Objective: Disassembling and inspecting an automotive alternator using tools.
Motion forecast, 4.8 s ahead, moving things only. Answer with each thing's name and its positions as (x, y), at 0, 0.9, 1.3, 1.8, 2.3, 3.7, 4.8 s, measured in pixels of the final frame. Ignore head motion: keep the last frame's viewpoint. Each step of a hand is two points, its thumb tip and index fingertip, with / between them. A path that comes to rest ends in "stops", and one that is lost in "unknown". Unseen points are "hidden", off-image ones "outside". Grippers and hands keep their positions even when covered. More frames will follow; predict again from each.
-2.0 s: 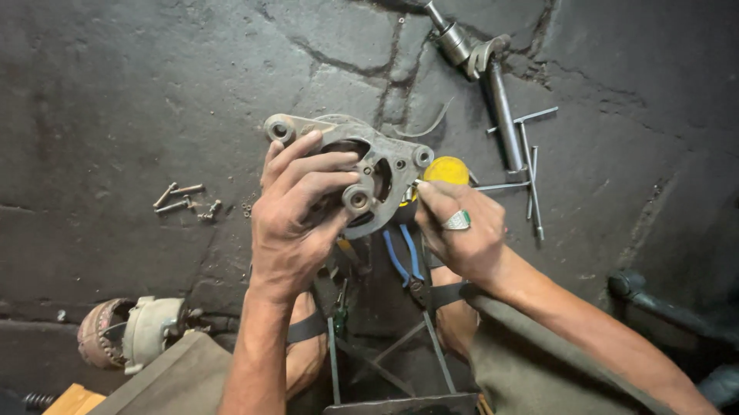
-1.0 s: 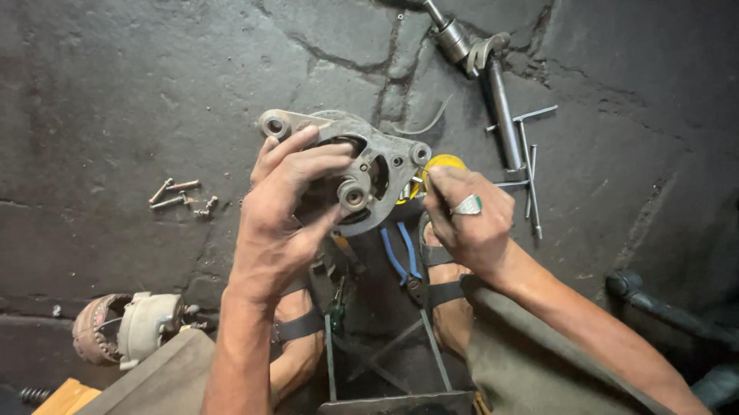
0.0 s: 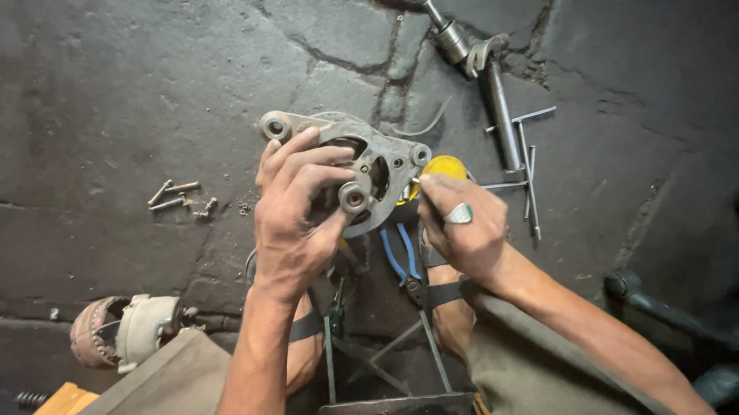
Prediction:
right hand: (424, 192)/(430, 177) (422, 192)/(427, 176) (421, 190)/(426, 176) (420, 188)/(425, 174) (418, 191)/(421, 176) (414, 189)/(416, 171) (420, 191)/(424, 177)

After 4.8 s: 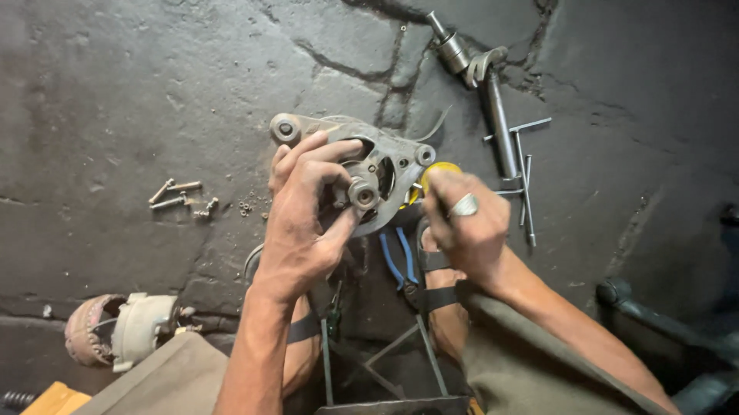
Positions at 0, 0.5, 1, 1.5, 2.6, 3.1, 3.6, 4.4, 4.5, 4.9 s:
grey metal alternator: (359, 174) (363, 171) (364, 168) (366, 167) (365, 171) (365, 169) (363, 169) (370, 168) (366, 165) (364, 153)
left hand: (355, 209)/(347, 180) (353, 208)/(347, 179) (356, 206)/(354, 170) (361, 211)/(371, 147) (355, 211)/(362, 151) (351, 210)/(360, 151) (352, 205)/(360, 150) (355, 203)/(352, 91) (357, 204)/(352, 97) (382, 182)/(305, 122)
right hand: (426, 194)/(430, 180) (430, 195)/(437, 182) (427, 199)/(431, 184) (418, 212)/(421, 193) (414, 221)/(414, 201) (412, 219)/(411, 201) (408, 222)/(409, 203) (416, 214)/(417, 196) stops

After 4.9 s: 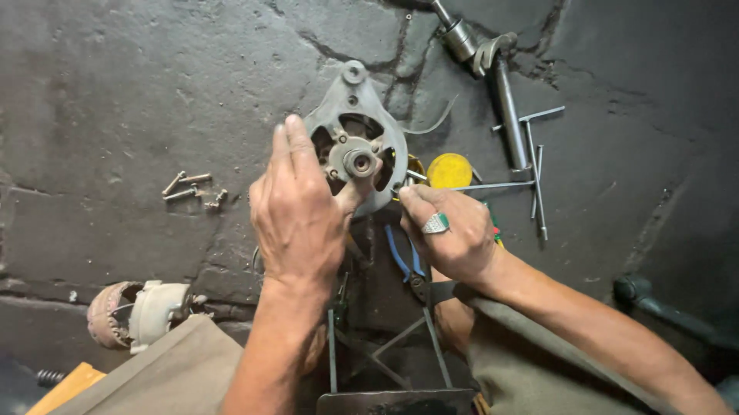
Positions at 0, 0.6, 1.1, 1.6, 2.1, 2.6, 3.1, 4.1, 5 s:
grey metal alternator: (352, 148) (353, 150) (351, 151) (349, 150) (346, 148) (348, 146) (345, 147) (336, 152) (331, 155)
red utility knife: (495, 232) (502, 221) (502, 221) (495, 230) (490, 233) hidden hidden hidden (475, 249)
left hand: (371, 177)/(292, 118) (377, 168)/(293, 136) (375, 171)/(292, 112) (360, 175)/(296, 94) (355, 185)/(354, 113) (353, 180)/(354, 131) (354, 179)/(345, 131) (320, 185)/(302, 139) (317, 183)/(303, 143)
right hand: (409, 206)/(406, 187) (412, 197)/(414, 180) (411, 198)/(409, 181) (412, 204)/(404, 186) (405, 209)/(397, 190) (407, 212)/(404, 192) (405, 208)/(402, 191) (397, 210)/(392, 189) (388, 228)/(381, 208)

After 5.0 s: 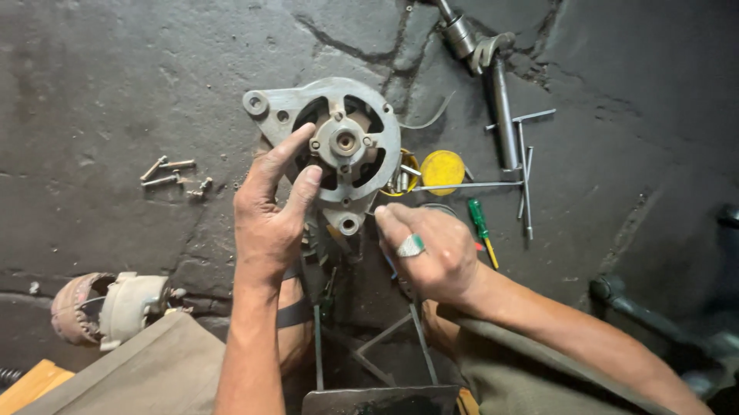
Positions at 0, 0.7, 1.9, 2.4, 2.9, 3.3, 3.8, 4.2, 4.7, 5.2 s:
red utility knife: (478, 246) (387, 211) hidden hidden hidden hidden hidden hidden hidden hidden
left hand: (319, 172)/(307, 129) (279, 92)/(268, 37) (279, 128)/(248, 75) (301, 106)/(308, 87) (301, 107)/(307, 88) (300, 104)/(308, 85) (299, 104)/(308, 87) (298, 104)/(307, 83) (301, 102)/(309, 86) (294, 100)/(304, 82)
right hand: (389, 221)/(385, 200) (402, 218)/(403, 205) (427, 169)/(428, 140) (428, 169)/(421, 145) (429, 171)/(423, 148) (422, 180)/(411, 157) (417, 177)/(412, 151) (415, 173)/(410, 148) (414, 182)/(410, 153) (411, 176)/(411, 161)

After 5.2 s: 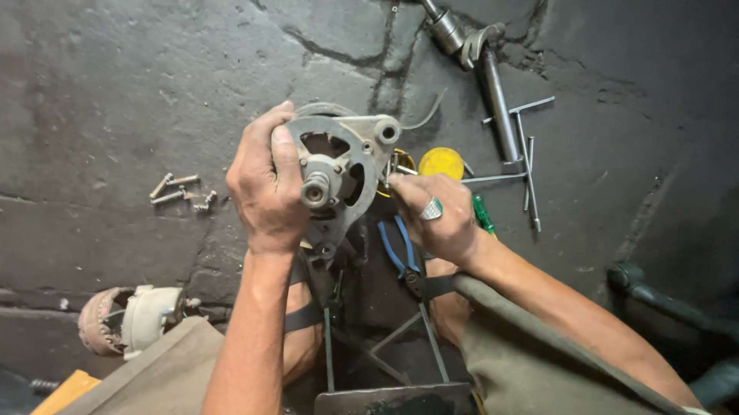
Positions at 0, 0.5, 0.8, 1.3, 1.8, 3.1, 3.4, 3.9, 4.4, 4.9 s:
grey metal alternator: (324, 171) (333, 165) (335, 168) (336, 164) (330, 164) (330, 170) (326, 167) (333, 162) (344, 166) (343, 162)
red utility knife: hidden hidden (435, 189) (443, 155) (440, 164) (451, 127) (474, 115) (525, 90) stops
grey strip of sandpaper: (428, 119) (428, 119) (428, 119) (428, 119) (428, 119) (428, 119) (423, 123) (423, 110) (391, 144) (384, 141)
left hand: (276, 128)/(287, 108) (281, 125)/(289, 103) (279, 124)/(288, 103) (281, 123)/(289, 106) (277, 125)/(286, 106) (272, 125)/(281, 108) (262, 146)/(268, 129) (259, 164)/(251, 143) (288, 133)/(296, 117) (285, 132)/(294, 114)
right hand: (404, 186)/(399, 173) (407, 169)/(405, 155) (407, 153)/(406, 143) (400, 162)/(394, 148) (401, 160)/(390, 146) (425, 133)/(423, 120) (436, 122)/(439, 92) (424, 119)/(415, 98) (388, 138)/(384, 123) (385, 167)/(379, 136)

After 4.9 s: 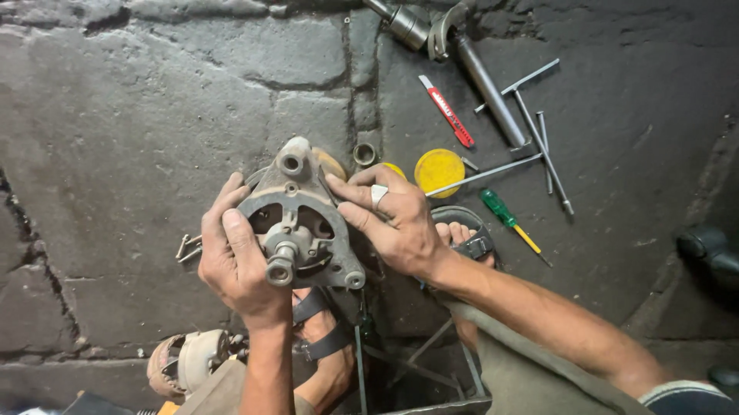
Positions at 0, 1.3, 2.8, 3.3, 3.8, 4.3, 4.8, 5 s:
grey metal alternator: (292, 222) (294, 225) (305, 236) (288, 227) (294, 230) stops
left hand: (227, 212)/(241, 186) (240, 214)/(248, 187) stops
right hand: (345, 211)/(332, 181) (340, 203)/(320, 167) (356, 217)/(334, 186) (344, 203)/(323, 172) (332, 201)/(309, 166) (349, 206)/(325, 172) (339, 193)/(318, 161) (346, 212)/(325, 182)

